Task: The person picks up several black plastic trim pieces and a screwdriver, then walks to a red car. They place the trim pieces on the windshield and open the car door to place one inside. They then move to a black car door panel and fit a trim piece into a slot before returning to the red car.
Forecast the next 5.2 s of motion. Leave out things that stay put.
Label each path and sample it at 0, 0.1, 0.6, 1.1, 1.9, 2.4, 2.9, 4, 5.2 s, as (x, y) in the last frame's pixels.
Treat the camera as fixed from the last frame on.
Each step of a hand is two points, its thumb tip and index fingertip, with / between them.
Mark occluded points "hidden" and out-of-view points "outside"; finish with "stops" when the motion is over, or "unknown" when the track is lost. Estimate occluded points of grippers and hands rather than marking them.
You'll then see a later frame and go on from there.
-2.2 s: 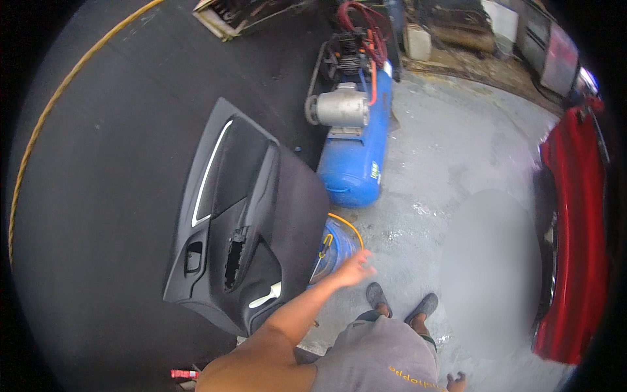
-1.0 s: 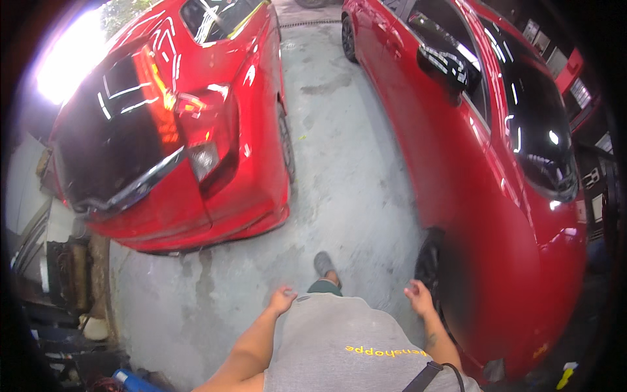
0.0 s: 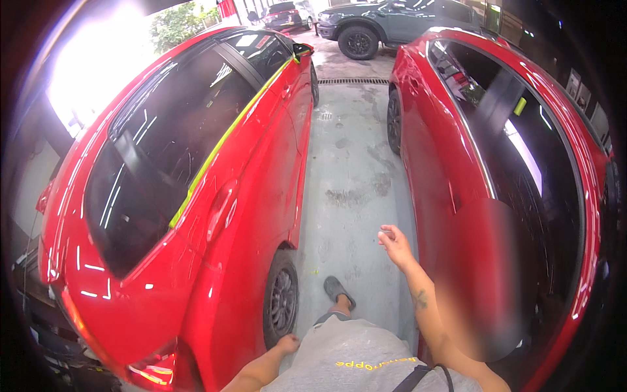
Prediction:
red car front door: (288, 83) (288, 83) (288, 83) (288, 83) (279, 91) (301, 73) (336, 65) (348, 72) (339, 81)
left hand: (300, 341)/(296, 338) (298, 329)/(298, 328) (315, 235)/(310, 235) (306, 204)/(303, 208) (234, 72)/(228, 70) (290, 59)/(273, 55) (371, 41)/(356, 28) (322, 146)/(316, 151) (306, 128)/(304, 133)
right hand: (378, 239)/(380, 233) (373, 233)/(376, 226) (400, 237)/(407, 239) (331, 114)/(328, 109) (295, 109)/(289, 108) (332, 99)/(323, 97) (382, 55)/(385, 51) (392, 44)/(395, 45) (409, 74)/(413, 79)

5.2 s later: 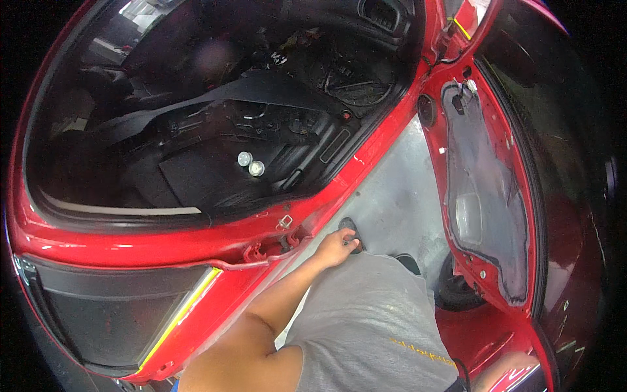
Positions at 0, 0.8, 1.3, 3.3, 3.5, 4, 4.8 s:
red car front door: (514, 186) (506, 152) stops
long black plastic trim panel: (250, 90) (250, 90) (240, 100) (230, 92) (227, 97) (247, 115) (247, 115)
black glove box lid: hidden (320, 24) (320, 24) (320, 24) (320, 24) (320, 24) (351, 39)
left hand: (357, 242)/(351, 234) (285, 136)/(286, 137) (210, 102)/(214, 108) (191, 91)/(192, 101) (189, 94)/(191, 104) (253, 83)/(263, 87) (332, 32)/(346, 27)
right hand: (535, 356)/(535, 348) (445, 290)/(445, 292) (454, 221)/(455, 222) (442, 226)/(444, 228) (439, 214)/(441, 214) outside outside

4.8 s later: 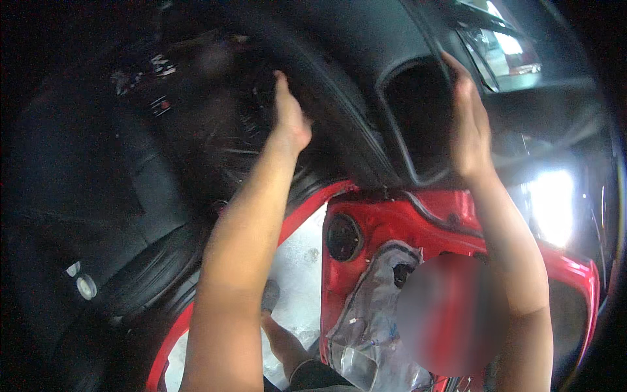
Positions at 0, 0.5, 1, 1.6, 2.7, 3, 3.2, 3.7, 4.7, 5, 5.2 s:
black glove box lid: (306, 106) (309, 89) (279, 103) (264, 120) (262, 125) stops
left hand: (280, 71)/(308, 70) (288, 76)/(306, 77) (248, 84)/(279, 87) (232, 118)/(253, 126) (332, 129)/(330, 124) (322, 122)/(320, 117) (324, 109)/(325, 100) (300, 92)/(307, 98) (330, 110)/(329, 90) (332, 110)/(329, 93) (327, 109)/(324, 93)
right hand: (467, 81)/(450, 59) (466, 87)/(448, 64) (463, 92)/(454, 65) (458, 93)/(452, 64) (461, 78)/(449, 58) (448, 75)/(442, 56) (440, 85)/(443, 60) (440, 78)/(443, 58) (417, 75)/(441, 57) (432, 86)/(445, 60) (428, 87)/(444, 60)

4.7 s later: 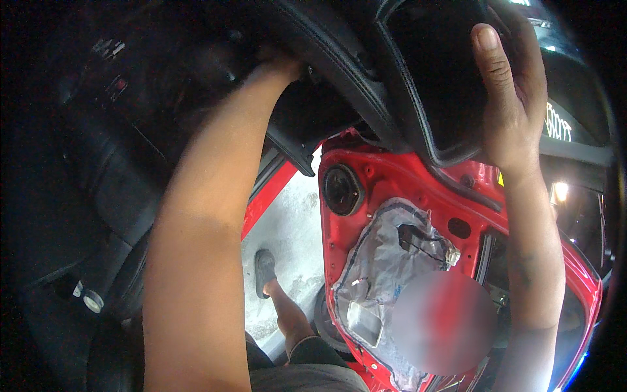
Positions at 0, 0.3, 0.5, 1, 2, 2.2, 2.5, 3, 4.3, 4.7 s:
left hand: (307, 47)/(304, 25) (309, 48)/(304, 28) (302, 47)/(297, 29) (201, 85)/(198, 103) (304, 60)/(303, 44) (304, 57)/(301, 42) (305, 57)/(301, 41) (285, 45)/(286, 43) (234, 81)/(237, 67) (153, 160)/(151, 181)
right hand: (453, 0)/outside (480, 25)/outside (468, 22)/outside (457, 32)/outside (453, 34)/outside (471, 32)/(491, 2) (447, 34)/outside (455, 38)/outside (464, 39)/outside (482, 109)/(509, 97)

